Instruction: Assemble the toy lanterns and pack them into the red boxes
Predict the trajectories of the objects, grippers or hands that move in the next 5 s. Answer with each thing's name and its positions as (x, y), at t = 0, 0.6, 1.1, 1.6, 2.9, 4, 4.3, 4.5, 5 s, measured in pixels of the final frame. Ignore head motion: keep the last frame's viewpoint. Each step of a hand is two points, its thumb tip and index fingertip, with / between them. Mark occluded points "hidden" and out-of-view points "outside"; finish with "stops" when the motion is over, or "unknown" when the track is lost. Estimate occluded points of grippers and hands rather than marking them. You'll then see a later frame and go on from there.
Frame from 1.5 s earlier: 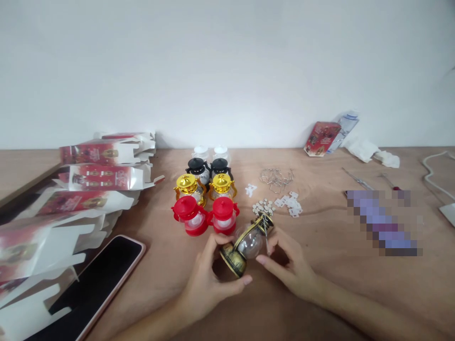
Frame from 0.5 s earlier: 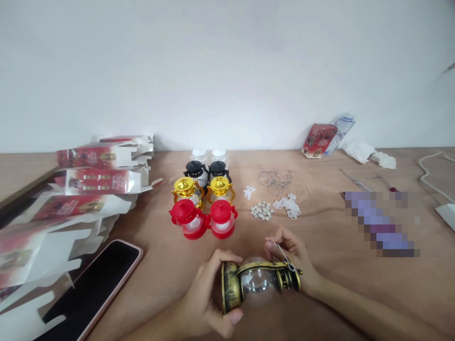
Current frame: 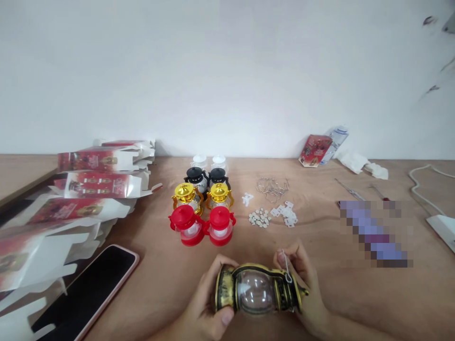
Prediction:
bronze toy lantern: (257, 290) (249, 277) (221, 301) (229, 291) (229, 271) (226, 266) (224, 263) stops
silver wire lantern handle: (287, 266) (308, 219) (274, 184) hidden hidden hidden hidden hidden hidden
white battery cover: hidden hidden (223, 304) (235, 289) (242, 271) (240, 263) (239, 260) stops
left hand: (232, 317)/(240, 279) (234, 317)/(231, 267) (249, 328)/(233, 269) (249, 307)/(236, 261) (239, 277)/(235, 253) (237, 274)/(230, 251) (236, 271)/(229, 250) stops
right hand: (281, 254)/(285, 270) (305, 205)/(307, 216) (278, 180)/(282, 185) (284, 171)/(286, 177) (248, 266)/(248, 267) (244, 265)/(243, 260) (245, 265)/(242, 262) (245, 268)/(241, 265) (246, 268)/(239, 266)

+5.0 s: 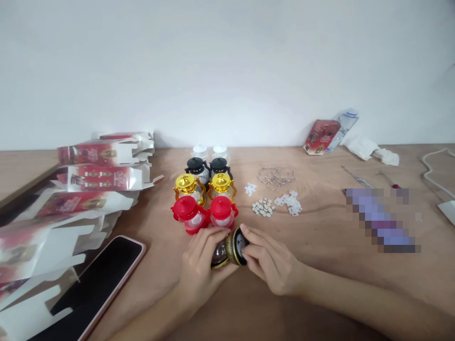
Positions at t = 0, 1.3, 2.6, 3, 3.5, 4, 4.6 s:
bronze toy lantern: (228, 250) (229, 253) (233, 255) (233, 256) (233, 258) stops
left hand: (239, 256)/(231, 237) (240, 260)/(230, 239) (241, 261)/(235, 240) (242, 263)/(236, 241) (241, 264)/(237, 241) (242, 269)/(238, 242) (244, 270)/(238, 243)
right hand: (249, 256)/(242, 254) (283, 206)/(280, 198) (250, 250)/(249, 249) (252, 254)/(249, 251) (252, 256)/(250, 255) (255, 259)/(251, 257) (254, 261)/(250, 258)

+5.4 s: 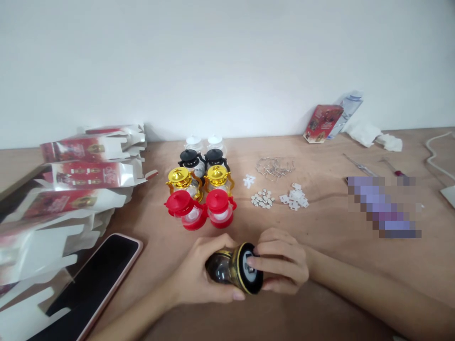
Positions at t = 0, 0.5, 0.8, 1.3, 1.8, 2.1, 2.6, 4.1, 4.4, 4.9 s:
bronze toy lantern: (232, 268) (227, 270) (224, 267) (227, 272) (227, 274) (227, 273) (228, 277) (224, 264) (227, 265) (233, 268)
left hand: (245, 301)/(240, 262) (234, 293)/(241, 255) (233, 281)/(236, 255) (238, 285)/(236, 263) (236, 289)/(234, 266) (238, 286)/(234, 264) (236, 296)/(231, 268) (230, 257)/(223, 250) (238, 257)/(227, 254) (252, 266)/(239, 260)
right hand: (265, 291)/(247, 270) (259, 288)/(244, 269) (257, 281)/(245, 267) (255, 285)/(251, 274) (253, 282)/(250, 277) (254, 276)/(252, 277) (257, 286)/(256, 285) (258, 236)/(258, 236) (249, 233)/(250, 241) (242, 244)/(253, 254)

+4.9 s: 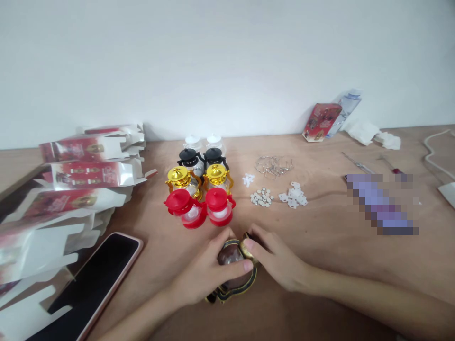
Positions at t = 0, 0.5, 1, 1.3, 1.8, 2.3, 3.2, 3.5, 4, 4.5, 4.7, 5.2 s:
bronze toy lantern: (232, 265) (261, 229) (237, 270) (236, 279) (235, 276) (233, 277) (208, 295) (184, 248) (177, 242) stops
red lantern box: (321, 122) (321, 122) (321, 122) (321, 122) (321, 122) (321, 122) (324, 125) (317, 139) (299, 176) (261, 259) (260, 257) (256, 252)
left hand: (251, 263)/(238, 257) (224, 229)/(238, 248) (234, 266)/(242, 259) (231, 303)/(249, 260) (228, 301)/(246, 256) (226, 304)/(243, 263) (198, 320)/(199, 289) (167, 252)/(182, 233) (202, 269)/(195, 223) (237, 280)/(241, 251) (235, 277)/(237, 244) (233, 271)/(235, 251)
right hand: (240, 241)/(252, 251) (270, 200)/(264, 229) (258, 230)/(249, 249) (255, 218)/(256, 244) (251, 214)/(257, 216) (252, 206)/(253, 207) (327, 121)/(336, 107) unknown

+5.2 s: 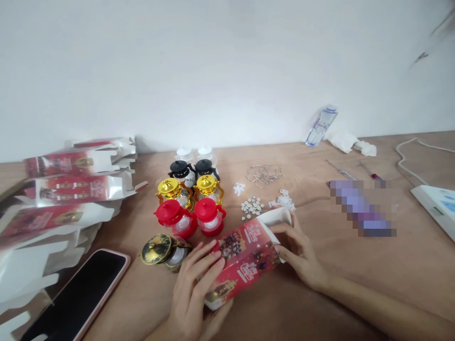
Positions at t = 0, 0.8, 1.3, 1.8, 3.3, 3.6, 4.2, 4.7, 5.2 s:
bronze toy lantern: hidden (338, 202) (321, 187) stops
red lantern box: (242, 260) (253, 281) (269, 291) (258, 281) (276, 256) (278, 249) (287, 283) (267, 303) (272, 287)
left hand: (224, 283)/(224, 262) (235, 321)/(219, 273) (246, 330)/(244, 289) (240, 320)/(221, 269) outside/(236, 329) outside/(243, 307) (243, 325)/(232, 289) outside/(231, 270) outside/(232, 282)
right hand: (273, 248)/(268, 241) (374, 163)/(364, 172) (329, 167)/(328, 172) (290, 312)/(256, 237) (306, 247)/(276, 224) (304, 249)/(280, 221) (310, 286)/(290, 263) (320, 339)/(266, 292) outside/(252, 273)

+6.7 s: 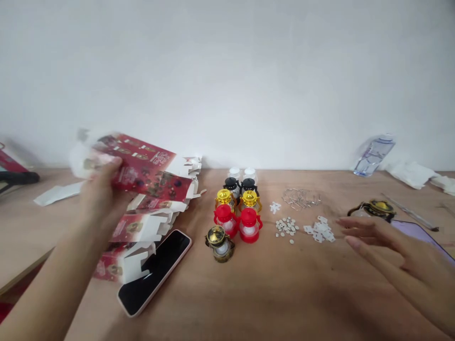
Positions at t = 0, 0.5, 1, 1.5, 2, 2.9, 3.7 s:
bronze toy lantern: (374, 212) (374, 212) (359, 219) (271, 256) (267, 251) (276, 264) (281, 273)
red lantern box: (139, 168) (166, 199) stops
silver wire lantern handle: hidden hidden hidden (284, 251) (290, 235) (296, 237) (303, 239)
left hand: (128, 167)/(129, 164) (142, 178)/(112, 177) (251, 322)/(255, 298) (273, 284)/(262, 261) (272, 280)/(256, 260) (271, 284)/(261, 267) (275, 303)/(265, 270)
right hand: (350, 245)/(342, 225) (367, 208)/(375, 185) (355, 216)/(355, 202) (289, 263)/(291, 228) (298, 246)/(297, 250) (301, 233)/(300, 240) (305, 231)/(307, 243)

